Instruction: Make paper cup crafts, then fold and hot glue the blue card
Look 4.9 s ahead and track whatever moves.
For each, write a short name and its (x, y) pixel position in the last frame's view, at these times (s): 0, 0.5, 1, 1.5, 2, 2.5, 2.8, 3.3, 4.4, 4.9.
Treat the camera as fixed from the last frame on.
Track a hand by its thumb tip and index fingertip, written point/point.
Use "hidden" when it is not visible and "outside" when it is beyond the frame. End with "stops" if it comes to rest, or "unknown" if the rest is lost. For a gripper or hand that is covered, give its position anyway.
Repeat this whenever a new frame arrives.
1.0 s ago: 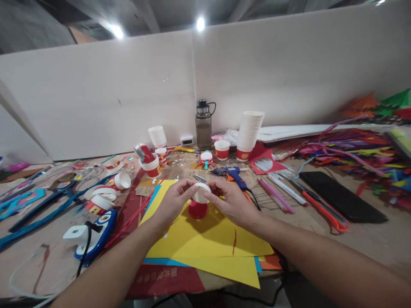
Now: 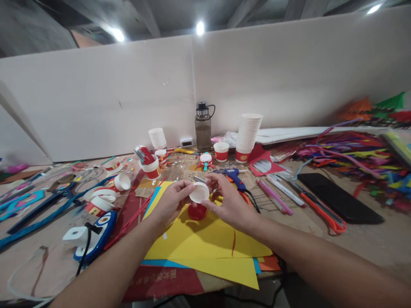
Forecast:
white paper cup bottom: (200, 192) (202, 198) (211, 183) (209, 185) (207, 188) (206, 189) (202, 195) (206, 190) (205, 191) (203, 193)
red cut-down paper cup: (196, 211) (196, 211) (198, 210) (196, 206) (196, 206) (195, 208) (192, 200) (197, 195) (196, 189) (195, 190)
left hand: (195, 186)/(194, 190) (197, 189)/(193, 198) (197, 203)/(196, 202) (190, 200)/(193, 197) (192, 196)/(194, 197) (186, 199)/(185, 202) (190, 190)/(188, 194) (195, 186)/(201, 186) (199, 201)/(200, 177) (199, 202)/(199, 177)
right hand: (204, 201)/(204, 178) (202, 209)/(198, 185) (211, 192)/(212, 175) (208, 195)/(209, 176) (205, 198)/(207, 179) (205, 200)/(206, 182) (203, 206)/(202, 187) (207, 200)/(205, 182) (209, 199)/(206, 182) (208, 201)/(202, 185)

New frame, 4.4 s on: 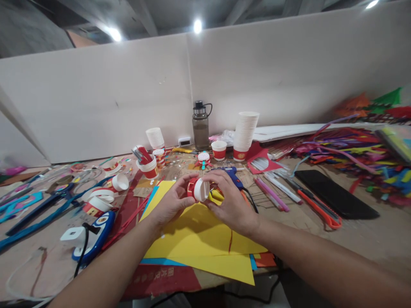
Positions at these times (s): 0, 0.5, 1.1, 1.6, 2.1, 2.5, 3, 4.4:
white paper cup bottom: (202, 190) (201, 191) (201, 192) (201, 193) (201, 194) (201, 194) (200, 195) (195, 204)
red cut-down paper cup: (193, 188) (192, 189) (194, 190) (194, 192) (194, 193) (194, 192) (194, 193) (193, 211)
left hand: (196, 199)/(198, 175) (196, 200)/(197, 176) (199, 201)/(199, 180) (200, 199)/(200, 182) (200, 201)/(200, 181) (199, 202)/(200, 182) (199, 203)/(201, 182) (153, 187)/(150, 190)
right hand: (207, 197)/(202, 180) (206, 200)/(199, 184) (205, 202)/(200, 185) (200, 206)/(199, 187) (201, 205)/(199, 188) (202, 204)/(199, 187) (202, 205)/(199, 187) (197, 213)/(193, 194)

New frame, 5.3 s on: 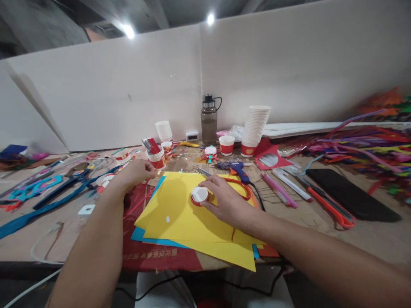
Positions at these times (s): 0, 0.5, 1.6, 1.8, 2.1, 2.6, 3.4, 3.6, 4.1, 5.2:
thin red paper strip: hidden (202, 192) (209, 179) (211, 179) (214, 180) (217, 177) (216, 184) (215, 181) (214, 188) (213, 197)
left hand: (154, 176)/(151, 178) (209, 189)/(204, 189) (214, 179)/(210, 192) (215, 182)/(212, 196) (217, 185)/(215, 194) (219, 185)/(218, 191) (221, 187)/(222, 191) (220, 183)/(221, 190) (220, 185)/(223, 190) (221, 185)/(221, 194)
right hand: (202, 201)/(198, 190) (210, 176)/(208, 180) (212, 182)/(211, 182) (213, 179)/(214, 178) (213, 179)/(217, 177) (215, 175)/(220, 177) (215, 176)/(222, 169) (215, 176)/(218, 166) (215, 175)/(218, 179) (214, 178)/(213, 179)

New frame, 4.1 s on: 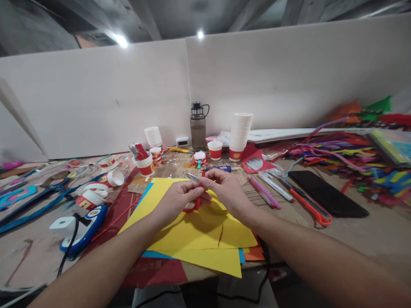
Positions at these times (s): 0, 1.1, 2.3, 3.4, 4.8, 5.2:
thin red paper strip: (200, 192) (199, 201) (201, 187) (186, 176) (186, 180) (185, 179)
left hand: (206, 189)/(210, 194) (207, 189)/(208, 198) (205, 189)/(207, 196) (182, 169)/(179, 174) (176, 165)/(175, 167) (168, 160)/(171, 164)
right hand: (201, 179)/(204, 183) (199, 182)/(200, 183) (204, 176)/(206, 180) (199, 187)/(201, 191) (196, 192)/(198, 196) (195, 193)/(198, 197)

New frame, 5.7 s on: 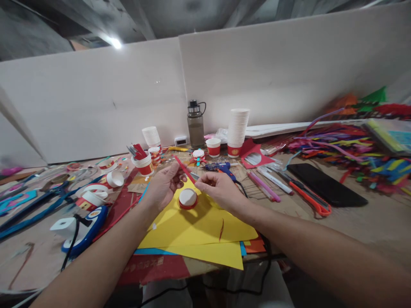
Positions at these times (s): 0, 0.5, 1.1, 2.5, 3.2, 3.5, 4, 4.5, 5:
thin red paper strip: (186, 171) (186, 175) (185, 175) (170, 173) (169, 175) (168, 171) stops
scissors with yellow and red handles: (208, 186) (208, 186) (208, 186) (203, 174) (203, 182) (202, 182) (202, 184) (202, 183) (202, 187)
left hand: (179, 162)/(186, 166) (178, 163)/(181, 165) (178, 163)/(181, 164) (171, 160)/(173, 164) (171, 162)/(175, 164) (170, 161)/(173, 162) (171, 160)/(172, 163) (174, 162)/(174, 167) (176, 163)/(175, 167)
right hand: (195, 184)/(197, 188) (195, 186)/(196, 191) (196, 186)/(197, 191) (207, 185)/(203, 182) (203, 192)/(197, 186) (205, 192)/(200, 187) (204, 194)/(202, 192) (205, 193)/(201, 190) (200, 189)/(197, 188)

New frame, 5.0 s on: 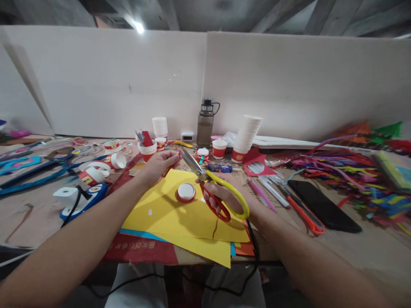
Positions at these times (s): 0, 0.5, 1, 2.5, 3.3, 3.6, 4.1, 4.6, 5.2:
thin red paper strip: (173, 161) (173, 162) (177, 168) (190, 160) (187, 166) (185, 167) (193, 173) (194, 177) (195, 178)
scissors with yellow and red handles: (210, 181) (211, 182) (212, 184) hidden hidden hidden (215, 200) stops
left hand: (183, 156)/(181, 160) (183, 157)/(182, 160) (181, 156)/(183, 156) (193, 164)/(191, 172) (187, 158)/(193, 164) (189, 160)/(191, 163) (198, 173)/(196, 181) (193, 177)/(195, 184) (192, 179)/(198, 181)
right hand: (202, 184)/(199, 183) (206, 186)/(198, 186) (214, 193)/(217, 188) (192, 181)/(191, 180) (190, 185)/(187, 188) (190, 186)/(186, 188) (196, 171)/(196, 172) stops

